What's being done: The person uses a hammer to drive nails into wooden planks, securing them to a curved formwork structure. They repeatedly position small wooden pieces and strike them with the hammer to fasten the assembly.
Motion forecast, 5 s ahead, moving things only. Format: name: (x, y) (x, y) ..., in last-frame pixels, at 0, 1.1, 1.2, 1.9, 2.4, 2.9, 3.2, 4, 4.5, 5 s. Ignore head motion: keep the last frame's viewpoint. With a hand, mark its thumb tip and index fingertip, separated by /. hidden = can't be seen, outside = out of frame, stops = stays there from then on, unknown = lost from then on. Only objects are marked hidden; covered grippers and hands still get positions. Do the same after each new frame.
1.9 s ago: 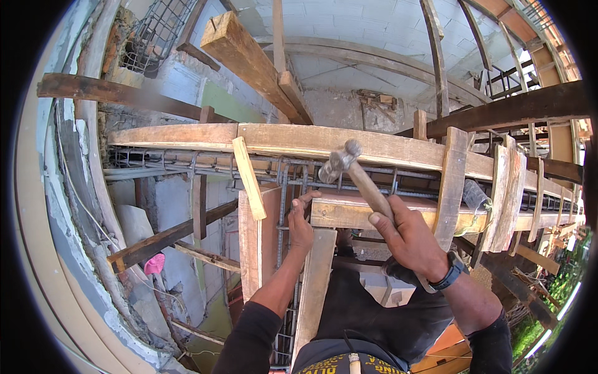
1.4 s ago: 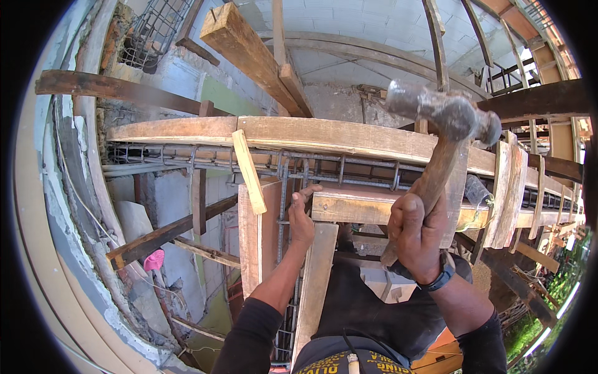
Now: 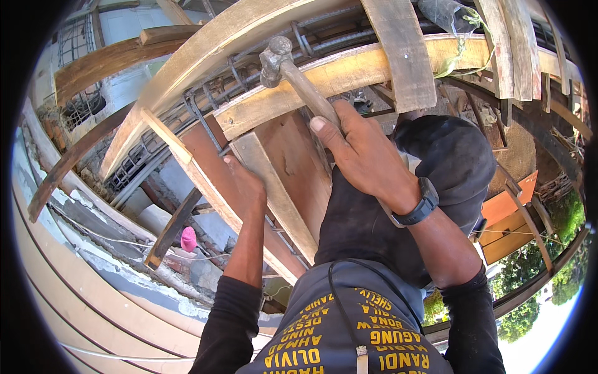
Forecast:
claw hammer with wooden handle: (313, 98) (202, 67) (222, 84) (163, 59) (279, 110) (327, 154) (315, 156) (261, 97) (309, 25) (315, 44)
left hand: (227, 158)/(236, 149) (255, 142)/(261, 145) (256, 142)/(262, 145) (255, 142)/(263, 146) (255, 142)/(265, 144) (259, 148)/(271, 152) (263, 149)/(270, 150) (268, 151)/(270, 153) (259, 153)/(265, 154) (265, 154)/(268, 155)
right hand: (322, 125)/(334, 126) (200, 63)/(235, 60) (224, 92)/(256, 91) (198, 68)/(230, 70) (299, 130)/(315, 121) (337, 161)/(350, 164) (327, 160)/(344, 163) (269, 121)/(293, 120) (317, 61)/(334, 41) (319, 49)/(338, 35)

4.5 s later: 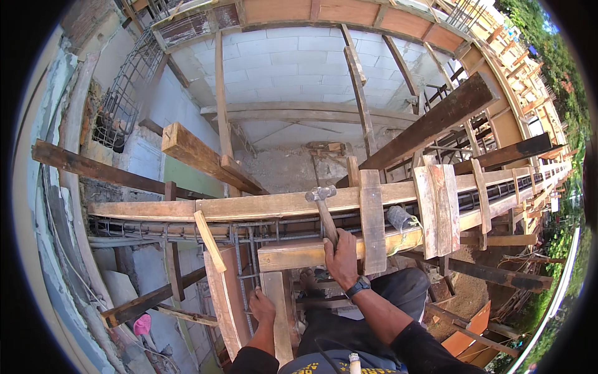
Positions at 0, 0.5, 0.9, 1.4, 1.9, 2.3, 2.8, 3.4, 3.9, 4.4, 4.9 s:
claw hammer with wooden handle: (328, 223) (325, 233) (322, 239) stops
white cigarette: (355, 364) (355, 364) (355, 364) (355, 364) (376, 302) (361, 335) (488, 292) (401, 316) (391, 317) (368, 319) (371, 321)
left hand: (258, 287)/(258, 289) (262, 289)/(260, 291) (264, 289)/(260, 291) (261, 290)/(257, 292) (259, 292)/(257, 294) (252, 293)/(251, 294) (245, 290)/(242, 289) (239, 282)/(234, 286) (291, 263)/(280, 265) (421, 130)/(382, 112) (459, 95)/(445, 63)
right hand: (326, 244)/(337, 234) (329, 237)/(337, 229) (345, 317)/(304, 286) (341, 315)/(290, 274) (396, 310)/(311, 259) (477, 308)/(363, 244) (480, 273)/(492, 267) (400, 304)/(412, 304) (400, 298)/(402, 303) (381, 304)/(385, 306) (389, 309)/(388, 313)

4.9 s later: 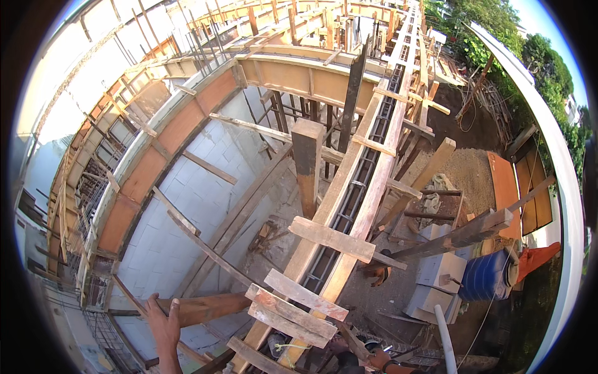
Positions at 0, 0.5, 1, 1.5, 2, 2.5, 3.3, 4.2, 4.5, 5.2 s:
white cigarette: (386, 350) (394, 354) (405, 359) (419, 365) outside hidden outside outside outside outside
left hand: (176, 310)/(153, 300) (193, 318)/(163, 297) (196, 317)/(166, 293) (199, 312)/(169, 289) (205, 310)/(171, 285) (203, 303)/(170, 279) (184, 298)/(162, 280) (163, 269)/(162, 274) (183, 274)/(184, 282) (181, 271)/(185, 270)
right hand: (366, 358)/(375, 353) outside outside outside outside unknown

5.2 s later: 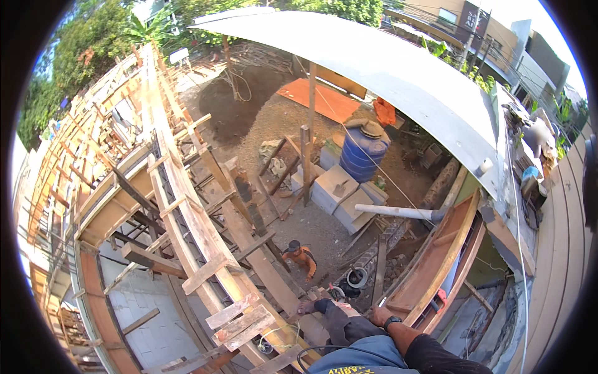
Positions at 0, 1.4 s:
white cigarette: (381, 303) outside
left hand: (186, 373)/(188, 372) (203, 372)/outside

